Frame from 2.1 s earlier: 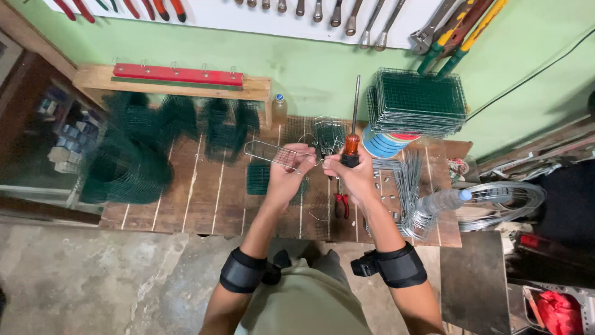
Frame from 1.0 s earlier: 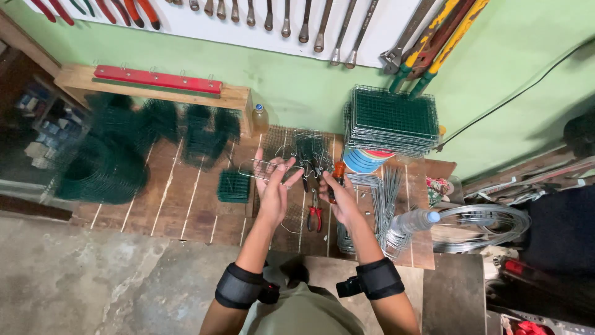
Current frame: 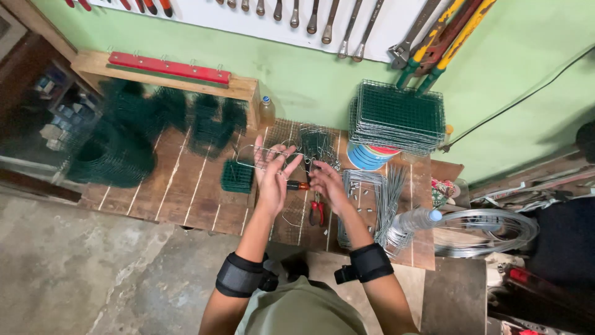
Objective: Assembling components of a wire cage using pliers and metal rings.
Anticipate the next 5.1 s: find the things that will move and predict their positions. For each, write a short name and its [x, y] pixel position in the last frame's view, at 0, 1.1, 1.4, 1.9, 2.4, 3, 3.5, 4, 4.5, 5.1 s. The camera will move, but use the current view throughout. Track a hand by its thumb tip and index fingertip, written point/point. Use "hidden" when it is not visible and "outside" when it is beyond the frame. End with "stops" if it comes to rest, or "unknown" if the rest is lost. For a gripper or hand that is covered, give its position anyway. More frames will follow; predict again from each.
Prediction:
wire-framed mesh cage door: [268, 156] [295, 157] [302, 159] [290, 166] [283, 164] [273, 160] [286, 170] [301, 180] [303, 180] [298, 178]
left hand: [281, 158]/[261, 137] [292, 164]/[293, 146] [295, 170]/[289, 129] [301, 159]/[283, 137] [296, 165]/[285, 145] [285, 159]/[273, 139] [301, 171]/[284, 148] [320, 186]/[303, 153] [323, 188]/[307, 154] [317, 184]/[300, 152]
right hand: [317, 173]/[314, 163] [343, 171]/[344, 166] [346, 165]/[340, 163] [355, 171]/[346, 171] [357, 228]/[357, 228] [361, 215]/[362, 212] [372, 169]/[374, 155] [376, 170]/[377, 153] [380, 160]/[369, 156] [369, 158]/[360, 158]

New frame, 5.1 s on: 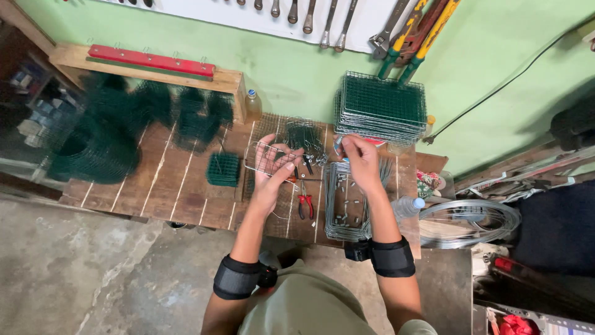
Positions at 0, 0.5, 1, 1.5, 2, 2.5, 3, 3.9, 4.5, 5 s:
wire-framed mesh cage door: [273, 161] [273, 160] [278, 160] [284, 172] [269, 191] [222, 209] [202, 203] [180, 206] [178, 207] [173, 201]
screwdriver with orange and black handle: [297, 180] [297, 180] [297, 180] [297, 180] [297, 180] [297, 180] [297, 180] [293, 179] [304, 186] [261, 167]
small metal coil spring: [339, 140] [336, 142] [329, 150] [307, 150] [266, 155] [235, 151] [198, 145] [172, 151] [176, 154] [167, 134]
left hand: [291, 165]/[274, 135] [291, 164]/[274, 134] [287, 173]/[283, 137] [282, 161]/[283, 146] [268, 154]/[276, 152] [232, 145]/[236, 150] [196, 145]/[193, 144] [166, 149]/[172, 148] [172, 152]/[170, 147] [161, 134]/[168, 130]
right hand: [344, 140]/[335, 140] [340, 141]/[333, 143] [331, 146]/[327, 140] [314, 148]/[311, 142] [273, 152]/[272, 145] [291, 158]/[289, 159] [290, 203]/[305, 197] [283, 180]/[291, 174] [306, 184]/[311, 189] [279, 183]/[286, 172]

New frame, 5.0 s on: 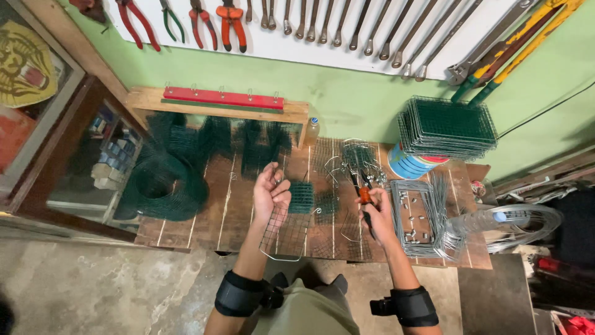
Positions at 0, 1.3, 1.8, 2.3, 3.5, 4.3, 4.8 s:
wire-framed mesh cage door: [286, 233] [299, 243] [299, 245] [297, 244] [295, 248] [293, 247] [294, 242]
screwdriver with orange and black handle: [363, 194] [345, 202] stops
small metal coil spring: [274, 168] [293, 168] [292, 168] [290, 166] [291, 169] [289, 168] [295, 171]
left hand: [269, 169]/[276, 165] [291, 173]/[296, 168] [291, 173]/[296, 169] [286, 172]/[293, 169] [291, 176]/[294, 173] [290, 175]/[293, 177] [293, 174]/[299, 175]
right hand: [366, 206]/[372, 194] [356, 210]/[347, 194] [351, 214]/[347, 199] [350, 213]/[347, 198] [353, 212]/[337, 192] [352, 212]/[332, 192] [350, 204]/[334, 189]

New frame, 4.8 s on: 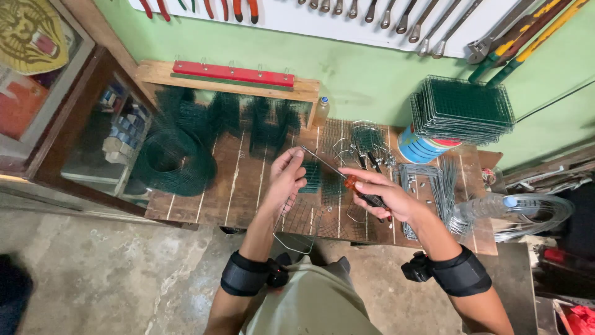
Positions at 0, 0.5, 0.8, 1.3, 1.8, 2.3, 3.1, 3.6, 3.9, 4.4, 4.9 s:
wire-framed mesh cage door: [298, 221] [312, 215] [314, 218] [316, 222] [323, 222] [323, 225] [318, 224] [324, 214] [327, 209] [329, 212] [333, 214]
right hand: [357, 185]/[341, 170] [348, 190]/[338, 168] [351, 192]/[343, 167] [359, 195]/[346, 177] [352, 197]/[346, 180] [356, 196]/[347, 175] [363, 195]/[346, 180] [356, 198]/[349, 179] [348, 195]/[344, 178] [352, 202]/[340, 180] [348, 197]/[342, 179]

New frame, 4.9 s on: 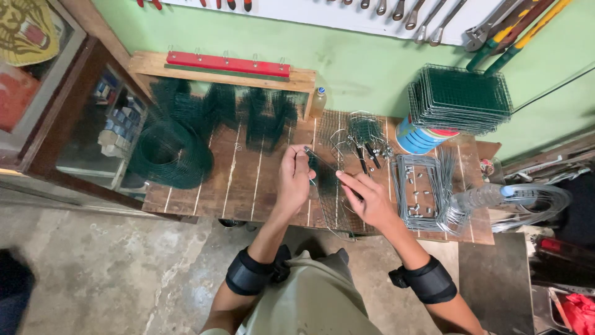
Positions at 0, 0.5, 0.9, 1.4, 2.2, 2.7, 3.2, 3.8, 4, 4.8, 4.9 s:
wire-framed mesh cage door: [330, 207] [331, 207] [337, 212] [339, 220] [352, 210] [357, 205] [363, 202] [359, 200] [352, 186] [359, 176] [353, 179]
screwdriver with orange and black handle: [343, 181] [343, 189] [345, 184] [344, 187] [351, 184] [349, 174] [353, 165] [356, 161] [358, 169] [349, 185] [349, 185]
small metal coil spring: [306, 150] [309, 150] [310, 153] [312, 157] [318, 154] [317, 155] [323, 158] [324, 162] [326, 160] [335, 146] [337, 146]
left hand: [302, 152]/[311, 150] [305, 153]/[315, 151] [306, 153]/[315, 152] [310, 158]/[319, 155] [317, 159]/[321, 150] [316, 161]/[320, 150] [325, 163]/[326, 151] [325, 168]/[326, 154] [326, 166]/[329, 151] [332, 150]/[332, 142] [336, 150]/[336, 140]
right hand: [345, 189]/[339, 171] [350, 199]/[337, 179] [345, 194]/[341, 172] [346, 194]/[339, 173] [353, 191]/[347, 177] [344, 178]/[347, 166] [352, 161]/[353, 151] [354, 161]/[356, 148] [353, 175]/[359, 160] [358, 198]/[360, 188] [363, 198]/[365, 188]

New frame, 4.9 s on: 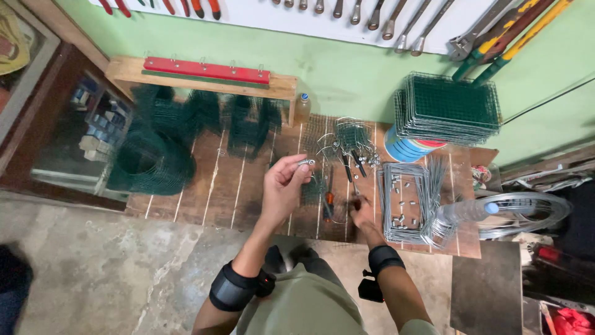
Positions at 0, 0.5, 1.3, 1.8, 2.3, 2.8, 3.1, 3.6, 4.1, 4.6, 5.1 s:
wire-framed mesh cage door: [322, 197] [321, 196] [333, 220] [336, 226] [339, 235] [339, 246] [346, 252] [355, 266] [360, 269] [356, 256] [353, 245]
red-handled pliers: [359, 199] [358, 202] [375, 194] [373, 203] [374, 210] [377, 218] [382, 226] [383, 239] [376, 232] [375, 224] [380, 223]
small metal coil spring: [307, 163] [319, 164] [351, 177] [352, 183] [351, 186] [359, 201] [363, 211] [363, 222] [362, 217] [358, 214] [359, 211]
left hand: [305, 167]/[306, 156] [316, 168]/[318, 156] [348, 181]/[353, 166] [348, 187]/[354, 173] [347, 190]/[353, 179] [355, 207]/[361, 195] [359, 220]/[363, 204] [361, 231]/[372, 219] [361, 224]/[369, 216] [357, 219]/[361, 208] [358, 214]/[362, 199]
right hand: [349, 208]/[352, 197] [355, 211]/[362, 194] [353, 189]/[359, 176] [349, 192]/[355, 180] [346, 196]/[353, 185] [350, 203]/[356, 201] [349, 213]/[358, 205] [350, 226]/[355, 217] [346, 226]/[345, 213] [348, 215]/[355, 208] [352, 209]/[358, 204]

